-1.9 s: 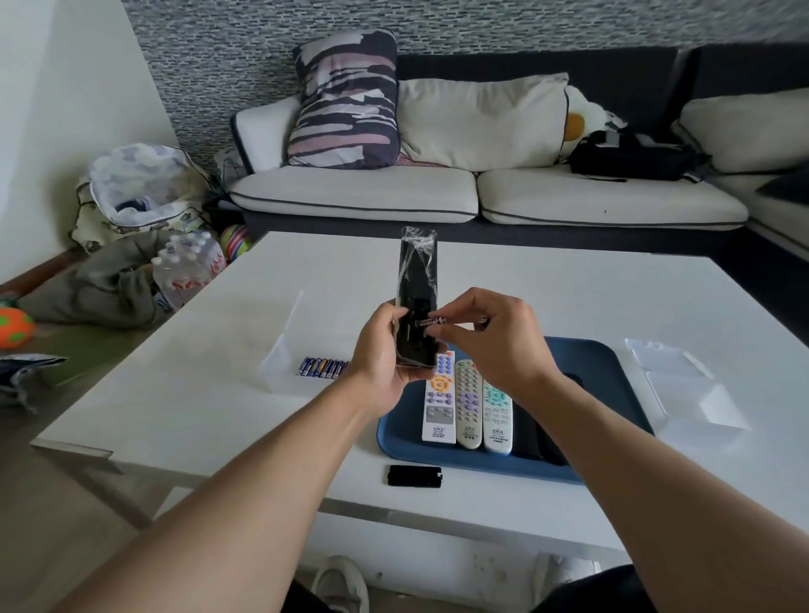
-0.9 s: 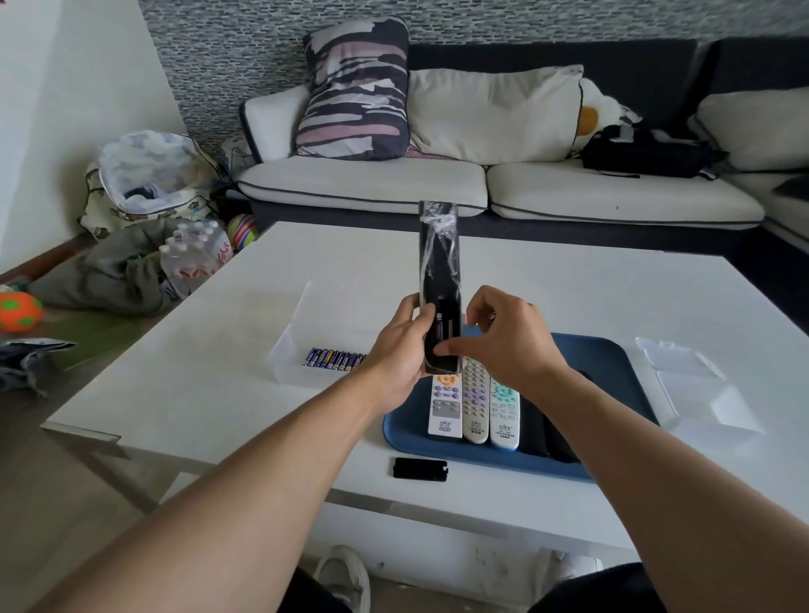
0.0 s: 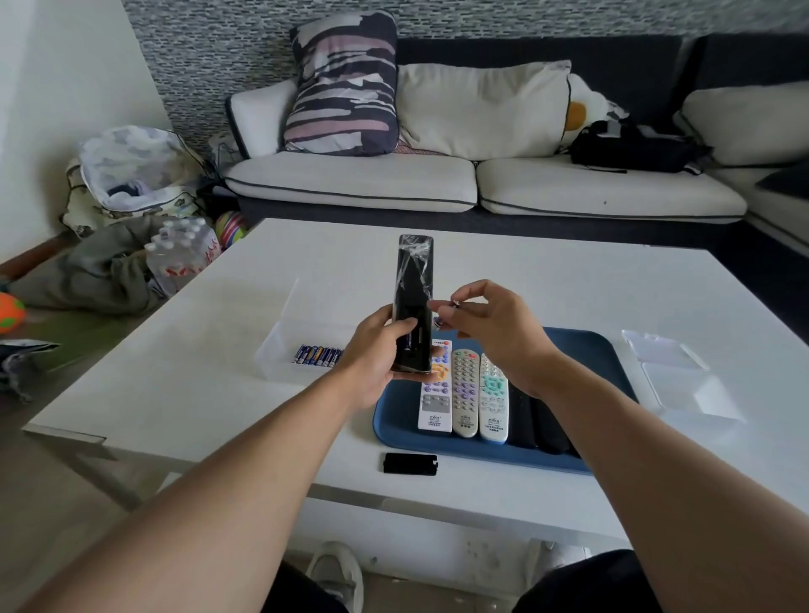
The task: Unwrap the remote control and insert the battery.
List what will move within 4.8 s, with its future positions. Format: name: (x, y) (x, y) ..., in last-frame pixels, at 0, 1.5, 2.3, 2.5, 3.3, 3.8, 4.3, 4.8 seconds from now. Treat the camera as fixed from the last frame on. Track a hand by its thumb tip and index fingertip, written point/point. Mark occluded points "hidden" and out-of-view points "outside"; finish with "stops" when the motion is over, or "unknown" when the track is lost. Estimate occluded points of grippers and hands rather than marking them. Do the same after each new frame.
black remote in plastic wrap: (413, 303) (422, 299) (373, 298) (370, 293) (378, 302) (395, 306) (428, 305) (434, 306)
small black battery cover: (410, 464) (410, 464) (410, 464) (410, 464) (406, 402) (456, 300) (434, 323) (434, 342)
blue battery: (408, 339) (421, 339) (375, 339) (372, 339) (370, 330) (386, 336) (416, 336) hidden
blue battery: (445, 305) (430, 336) (382, 337) (380, 338) (378, 331) (394, 337) hidden hidden
left hand: (413, 322)/(427, 311) (411, 305)/(433, 312) (390, 322)/(381, 312) (389, 317)/(378, 305) (358, 299)/(387, 310) (393, 325)/(405, 317) (408, 305)/(436, 312) (421, 309)/(442, 308)
right hand: (443, 312)/(453, 306) (430, 314)/(422, 313) (436, 350)/(421, 357) (407, 439)/(405, 428) (423, 409)/(426, 414) (461, 311)/(459, 301) (431, 317)/(443, 302) (440, 319)/(437, 301)

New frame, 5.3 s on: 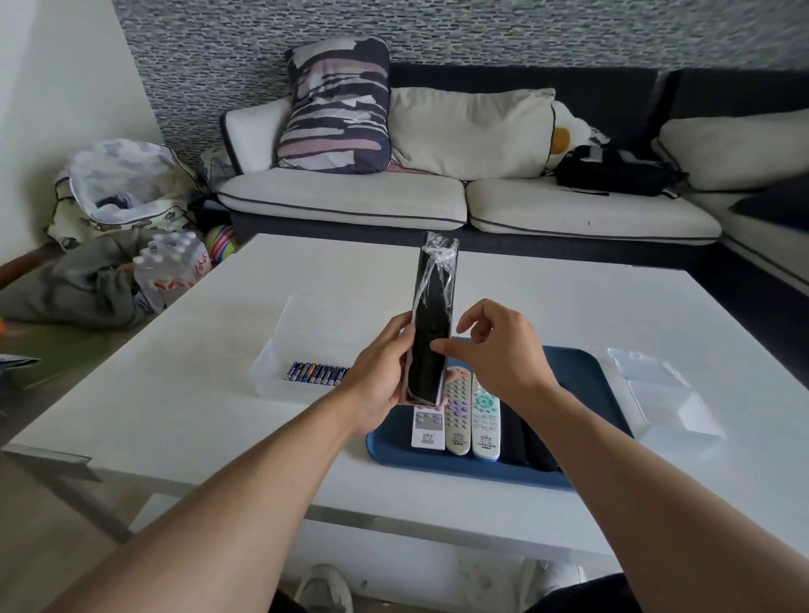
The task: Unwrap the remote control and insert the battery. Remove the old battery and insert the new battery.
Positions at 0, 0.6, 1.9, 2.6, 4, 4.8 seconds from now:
black remote in plastic wrap: (432, 319) (390, 360) (379, 394) (388, 398) (385, 405) (385, 405)
white remote with black back: (429, 421) (429, 421) (429, 421) (429, 421) (402, 398) (367, 313)
left hand: (414, 322)/(436, 315) (401, 351)/(411, 359) (365, 414)/(366, 422) (390, 414)/(400, 375) (393, 436)/(399, 402) (400, 324)/(417, 329)
right hand: (432, 341)/(462, 334) (439, 374)/(418, 357) (396, 470)/(394, 451) (410, 453)/(416, 406) (396, 435)/(424, 407) (428, 347)/(415, 379)

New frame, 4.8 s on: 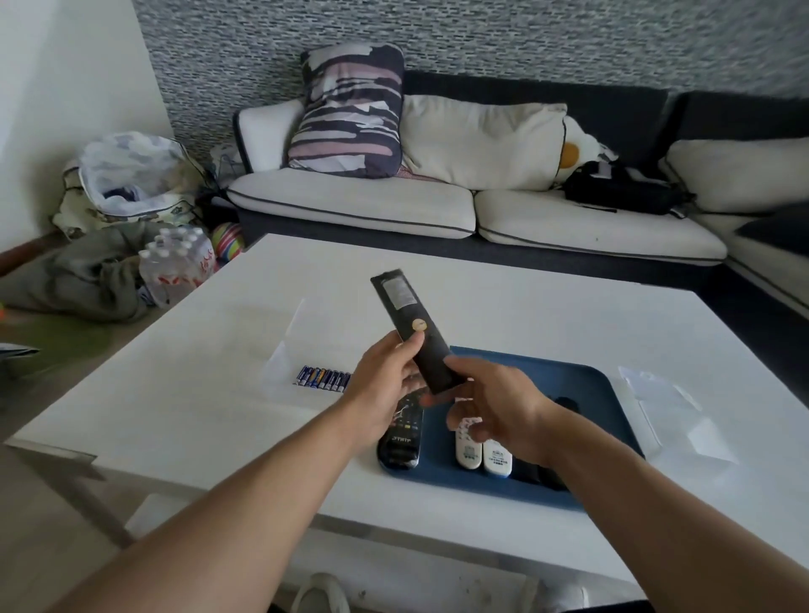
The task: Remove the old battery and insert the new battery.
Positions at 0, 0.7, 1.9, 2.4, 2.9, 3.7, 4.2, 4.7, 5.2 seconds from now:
white remote with black back: (417, 331) (404, 329) (378, 353) (383, 356) (414, 336) (436, 342) (435, 341) (440, 340) (426, 341)
black and gold battery: hidden hidden (381, 387) (389, 380) (406, 369) (417, 393) (426, 385) (436, 377) (445, 370)
black and gold battery: hidden hidden (390, 386) (398, 379) (414, 371) (424, 396) (425, 391) (427, 387) (428, 382)
left hand: (419, 334)/(434, 340) (430, 340)/(427, 328) (400, 341)/(398, 352) (387, 342)/(397, 351) (394, 324)/(428, 349) (411, 328)/(441, 361) (427, 330)/(447, 345) (433, 338)/(443, 334) (414, 332)/(431, 355)
right hand: (448, 360)/(432, 391) (455, 338)/(450, 357) (416, 498)/(448, 495) (416, 494)/(447, 473) (435, 354)/(434, 342) (419, 362)/(430, 366) (423, 368)/(434, 371) (434, 374)/(433, 377) (456, 354)/(447, 361)

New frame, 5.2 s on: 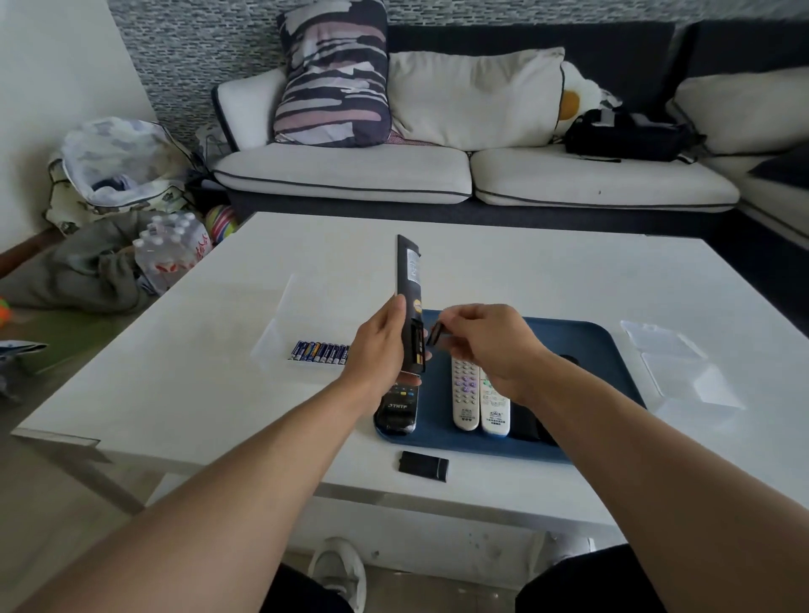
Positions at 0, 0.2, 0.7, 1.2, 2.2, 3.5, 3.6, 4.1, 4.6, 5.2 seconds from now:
white remote with black back: (412, 305) (414, 317) (420, 333) (419, 331) (416, 359) (435, 383) stops
black and gold battery: (435, 334) (469, 329) hidden hidden (471, 378) hidden hidden hidden (675, 327) (667, 388)
black and gold battery: (418, 348) (411, 355) hidden hidden (480, 375) hidden hidden hidden (665, 336) hidden
left hand: (400, 297)/(421, 320) (399, 303)/(423, 331) (415, 319)/(421, 357) (412, 343)/(406, 354) (419, 348)/(426, 360) (392, 375)/(406, 374) (392, 377)/(406, 374) (399, 365)/(414, 364) (532, 344)/(540, 342) (564, 348)/(576, 341)
right hand: (445, 316)/(436, 324) (459, 309)/(451, 311) (404, 371)/(404, 369) (410, 366)/(411, 367) (447, 349)/(440, 364) (427, 439)/(439, 424) (427, 443)/(440, 430) (439, 415)/(436, 415) (664, 345)/(656, 327) (664, 394)/(670, 379)

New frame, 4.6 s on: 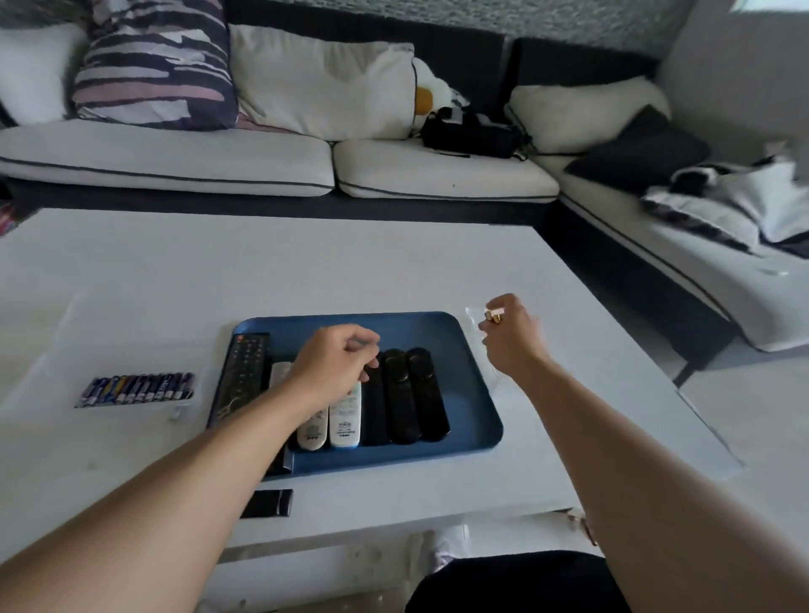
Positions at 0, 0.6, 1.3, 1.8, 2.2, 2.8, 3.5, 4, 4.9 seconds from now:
white remote with black back: (279, 383) (279, 383) (279, 383) (279, 383) (279, 383) (279, 383) (279, 383) (278, 406) (274, 391)
black and gold battery: (494, 313) (499, 369) hidden hidden hidden hidden hidden (489, 374) (489, 374)
left hand: (374, 345)/(382, 342) (409, 344)/(420, 334) (331, 332)/(345, 321) (93, 386)/(67, 354) (90, 391)/(53, 358) (93, 389)/(54, 358) (201, 359)/(196, 350) (258, 443)/(260, 462) (249, 386)/(247, 435)
right hand: (495, 329)/(488, 312) (503, 371)/(508, 356) (424, 309)/(404, 311) (200, 359)/(190, 361) (185, 374)/(167, 382) (196, 369)/(184, 388) (239, 306)/(230, 291) (294, 405)/(271, 414) (258, 426)/(265, 417)

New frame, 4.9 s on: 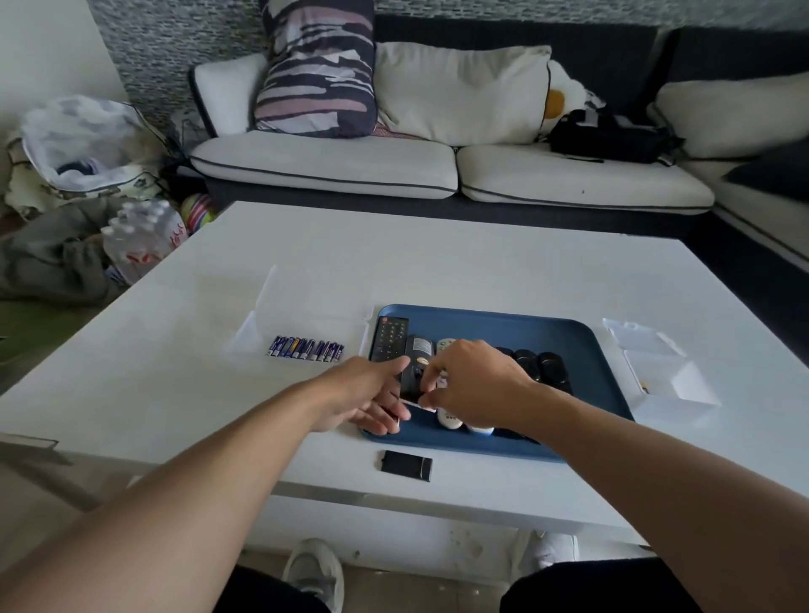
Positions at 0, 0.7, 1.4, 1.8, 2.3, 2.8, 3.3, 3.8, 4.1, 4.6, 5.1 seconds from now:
white remote with black back: (418, 369) (411, 291) (436, 299) (435, 295) (446, 308) (422, 301) (395, 290) (399, 289) (397, 290) (388, 287) (388, 285)
blue battery: hidden (467, 323) (444, 317) (443, 324) (446, 350) (430, 343) (424, 332) (427, 328) (426, 328) hidden hidden
blue battery: hidden (477, 328) hidden hidden hidden (494, 315) (473, 305) (454, 305) (445, 313) (429, 317) (430, 314)
left hand: (407, 360)/(400, 402) (415, 311)/(424, 310) (428, 304)/(450, 310) (422, 300)/(448, 313) (447, 318)/(464, 323) (430, 321)/(440, 317) (415, 310)/(418, 300) (420, 308)/(424, 296) (422, 306)/(421, 296) (420, 305)/(413, 296) (419, 301)/(413, 290)
right hand: (417, 395)/(420, 388) (465, 314)/(445, 314) (451, 296)/(455, 298) (448, 310)/(455, 301) (436, 347)/(462, 320) (466, 326)/(467, 317) (461, 313)/(468, 306) (455, 311)/(462, 304) (448, 320)/(451, 313) (440, 327)/(440, 314) (440, 319)/(442, 318)

